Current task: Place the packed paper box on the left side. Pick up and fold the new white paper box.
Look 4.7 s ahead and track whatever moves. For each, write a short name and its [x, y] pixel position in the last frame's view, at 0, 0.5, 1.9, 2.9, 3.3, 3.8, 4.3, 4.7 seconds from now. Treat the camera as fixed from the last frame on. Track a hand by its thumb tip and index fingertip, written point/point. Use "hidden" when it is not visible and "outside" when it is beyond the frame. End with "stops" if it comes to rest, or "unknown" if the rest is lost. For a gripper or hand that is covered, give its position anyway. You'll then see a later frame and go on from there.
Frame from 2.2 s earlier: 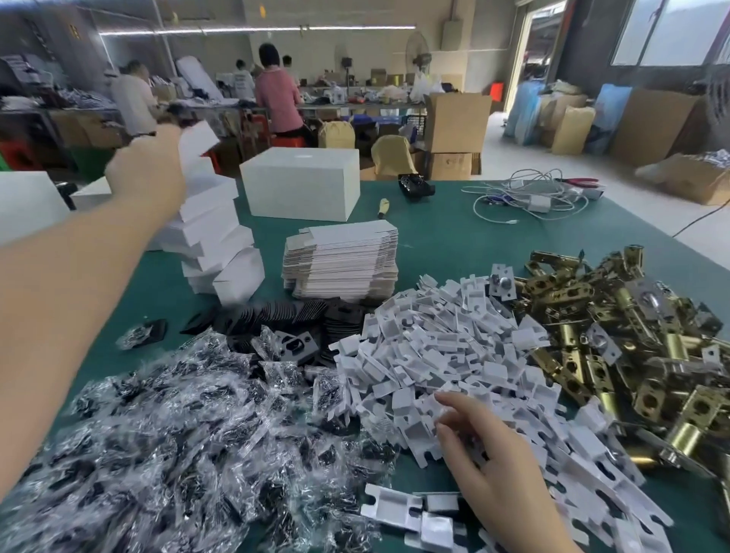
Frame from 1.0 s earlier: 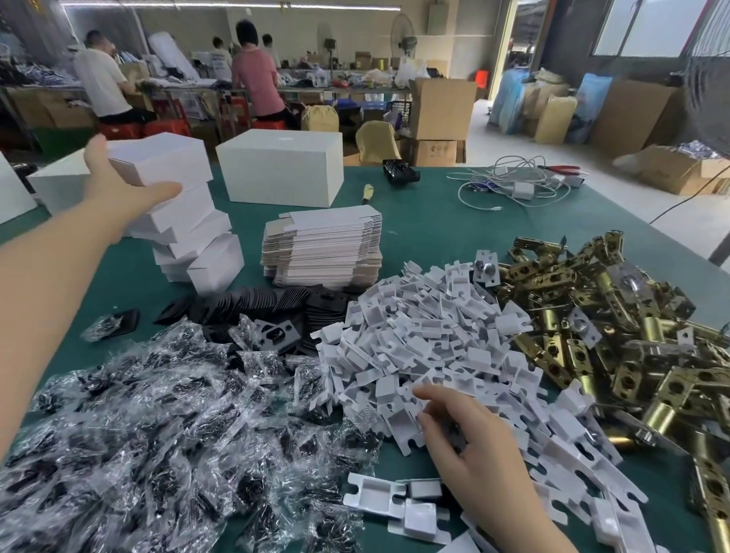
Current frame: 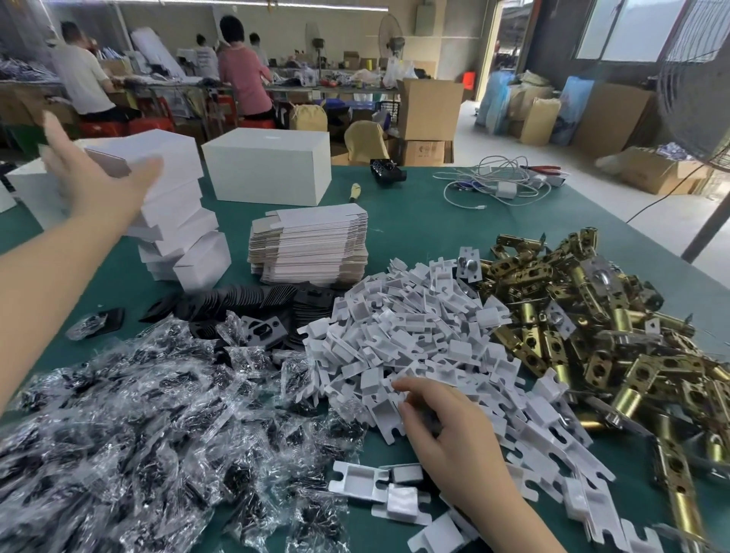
foldable white paper box: [315, 214] [329, 215] [392, 357] [396, 371] [404, 374] [399, 371] [438, 374] [437, 376]
left hand: [154, 154]/[62, 134] [315, 228]/[316, 206] [361, 346]/[379, 329] [423, 390]/[380, 335] [413, 388]/[366, 328] [414, 392]/[372, 371] [406, 407]/[385, 329] [404, 367]/[404, 336]
right hand: [399, 408]/[388, 388] [396, 403]/[385, 385] [438, 398]/[418, 349] [429, 399]/[419, 398] [439, 398]/[437, 370] [428, 412]/[436, 347] [438, 399]/[467, 343] [457, 387]/[454, 345]

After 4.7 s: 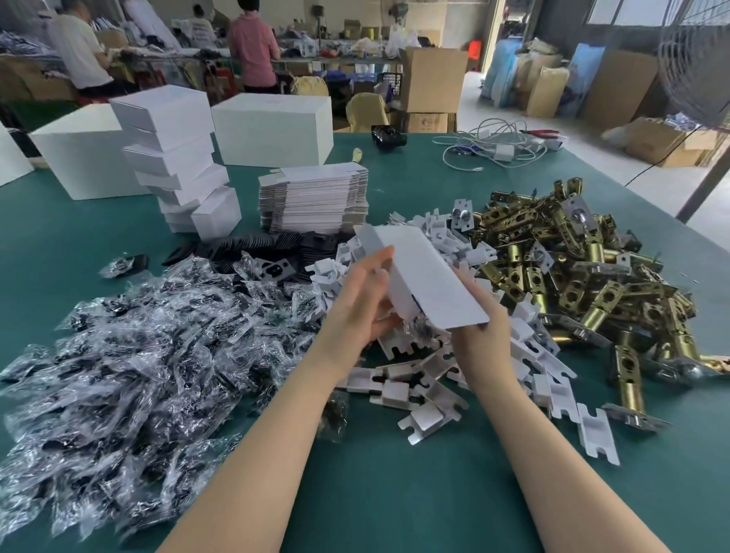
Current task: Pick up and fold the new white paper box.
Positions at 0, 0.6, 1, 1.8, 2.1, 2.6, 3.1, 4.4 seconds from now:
foldable white paper box: [422, 277] [409, 293] [413, 293] [400, 284] [383, 268] [422, 263] [398, 274] [410, 333]
left hand: [395, 269]/[396, 250] [391, 291]/[381, 255] [391, 291]/[390, 283] [389, 285]/[364, 249] [353, 264]/[309, 247] [404, 293]/[408, 243] [400, 264]/[386, 249] [390, 270]/[398, 272]
right hand: [443, 302]/[440, 264] [430, 278]/[413, 292] [430, 286]/[419, 295] [426, 284]/[417, 306] [432, 297]/[423, 261] [420, 292]/[455, 253] [418, 290]/[435, 249] [432, 282]/[426, 279]

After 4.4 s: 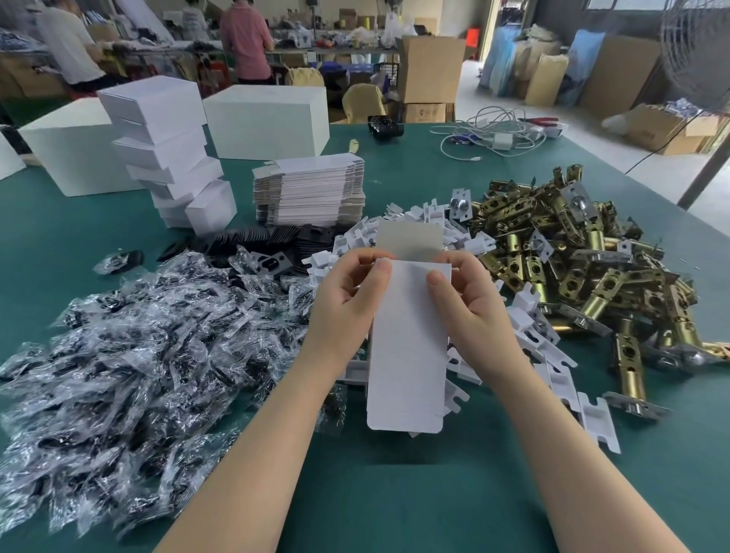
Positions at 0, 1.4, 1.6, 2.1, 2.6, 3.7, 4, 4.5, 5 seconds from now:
foldable white paper box: [408, 325] [413, 337] [414, 339] [411, 350] [406, 356] [413, 327] [416, 315] stops
left hand: [387, 260]/[396, 262] [393, 267]/[388, 235] [392, 269]/[388, 234] [392, 264]/[402, 256] [407, 276]/[407, 279] [404, 255]/[403, 227] [406, 257]/[407, 216] [407, 252]/[415, 230] [398, 252]/[404, 234]
right hand: [430, 272]/[424, 269] [435, 267]/[439, 244] [431, 268]/[445, 235] [423, 276]/[424, 270] [417, 278]/[417, 284] [447, 254]/[442, 243] [442, 255]/[443, 247] [430, 267]/[434, 253] [440, 261]/[436, 248]

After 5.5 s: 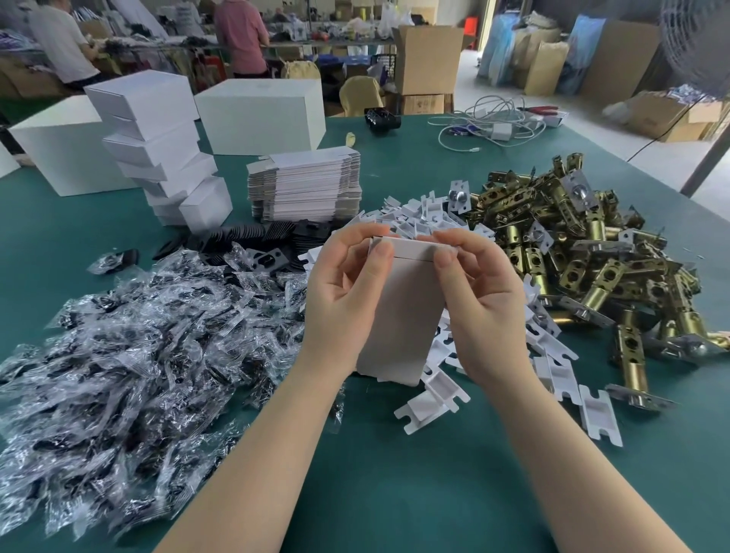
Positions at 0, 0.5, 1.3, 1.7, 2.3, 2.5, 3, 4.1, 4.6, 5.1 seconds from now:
foldable white paper box: [404, 310] [402, 308] [414, 336] [414, 345] [417, 346] [418, 345] [422, 351] [402, 242] [362, 240] [375, 260]
left hand: [390, 243]/[395, 227] [381, 241]/[391, 218] [406, 255]/[385, 252] [401, 257]/[403, 245] [404, 254]/[406, 244] [396, 260]/[405, 248] [400, 263]/[407, 254] [373, 269]/[372, 259] [391, 275]/[383, 247] [405, 275]/[405, 265]
right hand: [440, 250]/[434, 237] [431, 255]/[434, 239] [421, 261]/[419, 227] [406, 274]/[412, 228] [416, 268]/[416, 229] [416, 269]/[416, 228] [416, 273]/[408, 242] [390, 296]/[387, 268] [415, 276]/[414, 247] [451, 256]/[450, 229]

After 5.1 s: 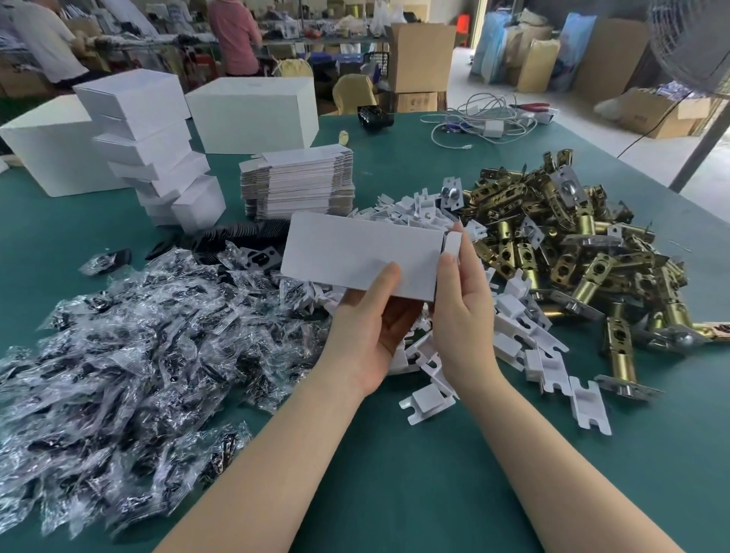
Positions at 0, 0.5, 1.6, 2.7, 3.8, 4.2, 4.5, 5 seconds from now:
foldable white paper box: [367, 257] [371, 262] [360, 261] [391, 290] [376, 278] [372, 276] [374, 279] [375, 281]
left hand: [397, 271]/[397, 261] [404, 277]/[398, 264] [396, 270]/[393, 264] [415, 310]/[406, 265] [409, 297]/[379, 254] [405, 298]/[375, 253] [404, 302]/[374, 259] [402, 302]/[378, 261]
right hand: [442, 251]/[441, 225] [447, 252]/[450, 215] [434, 264]/[428, 233] [412, 271]/[401, 246] [401, 272]/[394, 237] [405, 273]/[399, 234] [403, 275]/[397, 238] [401, 279]/[395, 241]

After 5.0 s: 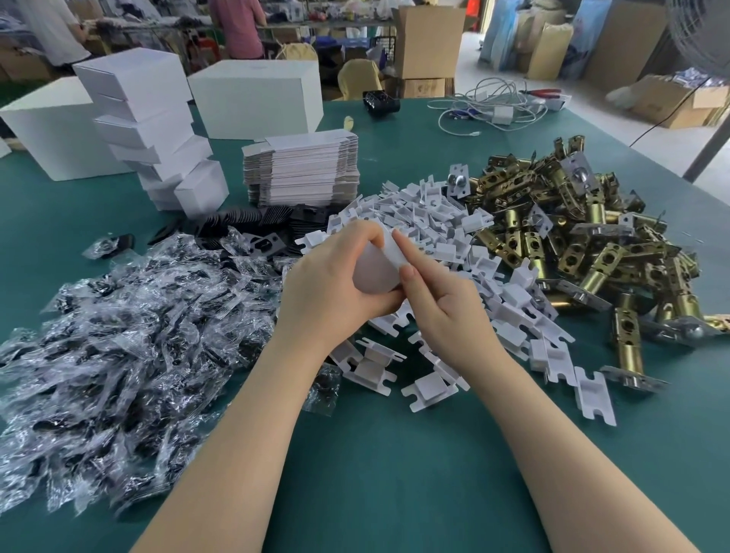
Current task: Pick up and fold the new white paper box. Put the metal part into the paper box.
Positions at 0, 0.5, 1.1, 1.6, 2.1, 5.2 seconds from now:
foldable white paper box: [378, 267] [379, 270] [390, 278] [403, 286] [401, 288] hidden
left hand: [405, 288]/[380, 247] [406, 288]/[381, 248] [410, 308]/[399, 255] [432, 307]/[406, 222] [424, 309]/[406, 241] unknown
right hand: [404, 266]/[398, 227] [406, 265]/[400, 230] [397, 262]/[405, 217] [418, 249]/[408, 231] [416, 251]/[411, 229] unknown

